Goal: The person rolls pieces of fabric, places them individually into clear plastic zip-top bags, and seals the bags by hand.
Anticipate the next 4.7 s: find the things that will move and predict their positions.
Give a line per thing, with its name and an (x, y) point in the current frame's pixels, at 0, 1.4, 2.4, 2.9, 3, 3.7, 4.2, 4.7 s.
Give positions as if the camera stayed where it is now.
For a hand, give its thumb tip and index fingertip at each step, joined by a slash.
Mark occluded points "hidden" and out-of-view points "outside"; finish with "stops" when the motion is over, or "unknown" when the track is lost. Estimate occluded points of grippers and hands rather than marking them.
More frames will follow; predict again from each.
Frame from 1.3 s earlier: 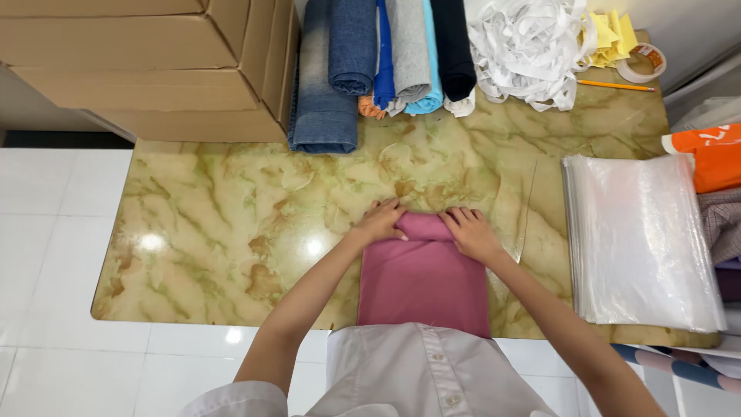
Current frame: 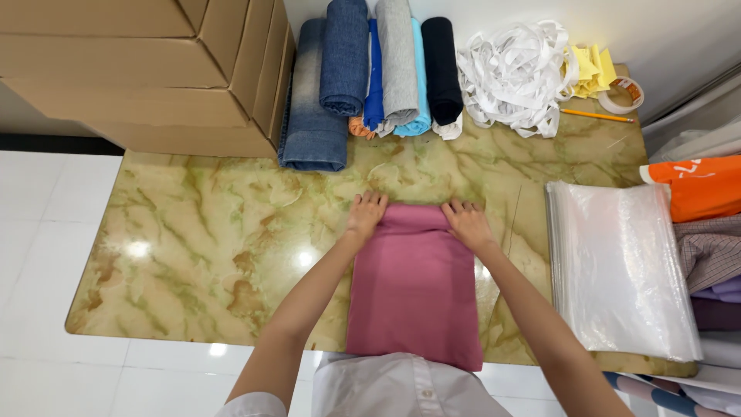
pink fabric: (413, 280) (418, 278) (409, 271) (415, 263) (413, 258) (421, 253) (418, 260) (424, 259)
left hand: (375, 214)/(382, 202) (419, 237)/(419, 210) (407, 237)/(411, 201) (404, 226)/(413, 213) (418, 239)/(425, 231) (425, 281)/(419, 276) (412, 234)/(421, 206) (411, 235)/(416, 227)
right hand: (450, 231)/(445, 207) (443, 231)/(440, 218) (450, 234)/(446, 219) (439, 246)/(439, 217) (443, 241)/(442, 215) (449, 240)/(443, 211) (440, 241)/(439, 215) (431, 256)/(434, 224)

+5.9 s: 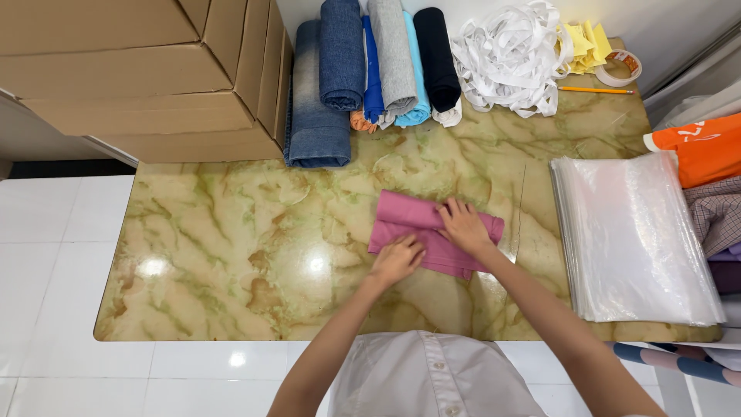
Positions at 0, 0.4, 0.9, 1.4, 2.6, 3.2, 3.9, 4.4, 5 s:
pink fabric: (431, 232) (435, 232) (433, 239) (428, 236) (424, 198) (402, 186) (431, 62) (422, 31) (423, 42)
left hand: (425, 254)/(422, 252) (444, 263)/(444, 261) (423, 237)/(424, 209) (408, 242)/(418, 221) (408, 192)/(367, 186) (358, 174)/(395, 145) (442, 30)/(413, 40) (414, 34)/(409, 22) (417, 60)/(406, 47)
right hand: (440, 233)/(439, 209) (447, 229)/(441, 211) (439, 233)/(435, 224) (447, 252)/(445, 221) (436, 225)/(447, 200) (403, 212)/(408, 196) (430, 80)/(450, 84) (429, 32)/(433, 47) (429, 53)/(442, 44)

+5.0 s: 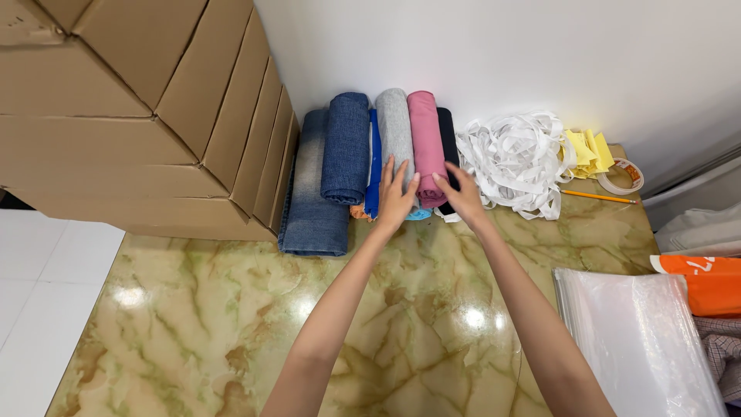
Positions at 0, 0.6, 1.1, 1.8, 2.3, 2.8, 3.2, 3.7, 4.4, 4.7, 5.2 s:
left hand: (420, 178)/(409, 161) (369, 292)/(365, 273) (339, 328)/(335, 309) (336, 359)/(336, 338) (356, 355)/(349, 333) (438, 363)/(408, 327) (438, 355)/(410, 323) (442, 358)/(410, 322) stops
right hand: (432, 175)/(446, 162) (447, 276)/(448, 260) (456, 349)/(451, 330) (447, 393)/(451, 370) (505, 392)/(507, 371) (605, 385)/(618, 365) (583, 377)/(600, 362) (599, 372)/(596, 358) (595, 374)/(602, 363) (599, 375)/(601, 362) (588, 378)/(597, 358)

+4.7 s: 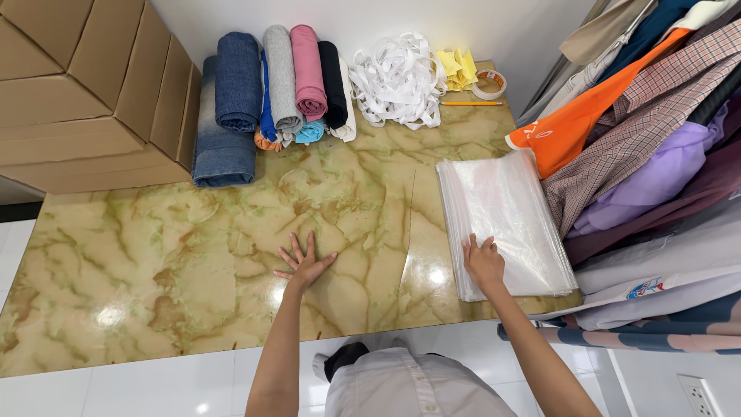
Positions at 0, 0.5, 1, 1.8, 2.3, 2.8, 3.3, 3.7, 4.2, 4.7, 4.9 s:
clear plastic zip-top bag: (507, 225) (506, 225) (508, 227) (277, 227) (253, 210) (247, 244) (236, 256) (230, 256) (212, 256) (198, 254) (173, 255)
left hand: (337, 256)/(311, 232) (338, 259)/(311, 232) (337, 254)/(314, 232) (276, 229)/(274, 223) (209, 214)/(216, 216) (145, 256)/(136, 251) (226, 253)/(217, 239) (204, 250)/(195, 239) (284, 245)/(279, 242) (252, 220)/(257, 219) (206, 209)/(211, 211)
right hand: (465, 240)/(472, 235) (461, 249)/(471, 234) (483, 239)/(487, 237) (264, 240)/(258, 244) (257, 213)/(252, 217) (321, 242)/(327, 243) (309, 248)/(315, 251) (304, 241)/(309, 240) (278, 242)/(274, 231) (247, 222)/(254, 207) (253, 186)/(258, 181)

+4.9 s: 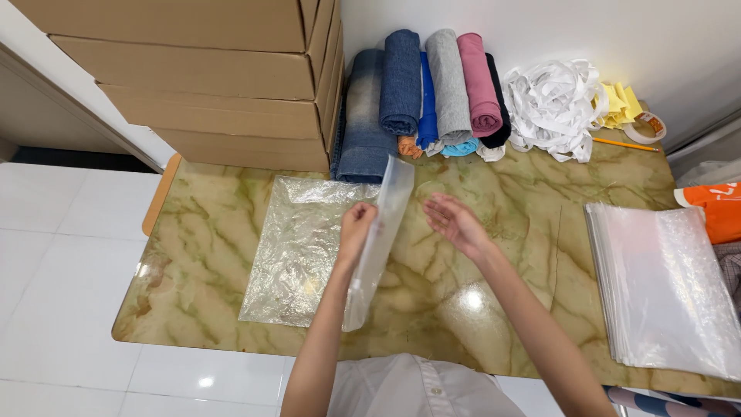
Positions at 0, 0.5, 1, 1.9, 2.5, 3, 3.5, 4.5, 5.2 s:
left hand: (375, 212)/(379, 215) (404, 210)/(408, 217) (403, 219)/(416, 225) (400, 235)/(400, 243) (406, 244)/(399, 249) (405, 248)/(398, 256) (405, 244)/(395, 255) (401, 239)/(389, 250) (411, 255)/(414, 260)
right hand: (436, 199)/(433, 194) (402, 218)/(407, 198) (418, 232)/(415, 235) (415, 228)/(408, 253) (403, 236)/(411, 248) (401, 247)/(412, 254) (400, 245)/(412, 250) (392, 236)/(406, 240) (413, 249)/(422, 253)

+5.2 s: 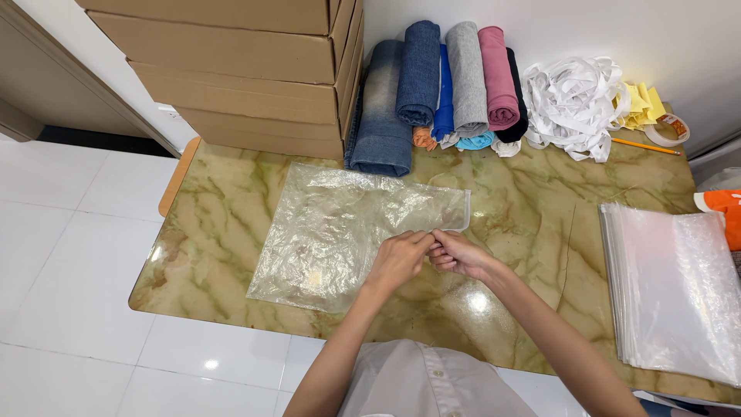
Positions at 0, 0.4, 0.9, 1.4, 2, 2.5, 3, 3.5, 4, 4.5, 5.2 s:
clear plastic zip-top bag: (345, 235) (340, 236) (316, 242) (343, 241) (344, 248) (342, 247) (318, 257) (320, 264) (327, 262) (344, 239) (326, 222)
left hand: (423, 246)/(426, 250) (430, 237)/(424, 246) (354, 220)/(353, 245) (361, 197)/(395, 224) (395, 199)/(403, 218) (400, 209)/(406, 204) (391, 210)/(397, 216) (388, 213)/(391, 227) (390, 206)/(390, 225) (372, 186)/(375, 203) (374, 161)/(377, 173)
right hand: (426, 240)/(434, 245) (446, 195)/(451, 203) (446, 140)/(443, 149) (408, 174)/(403, 179) (395, 220)/(396, 231) (390, 179)/(385, 199) (406, 196)/(394, 198) (390, 227)/(390, 213) (399, 221)/(400, 217) (434, 195)/(432, 195) (424, 105)/(420, 129)

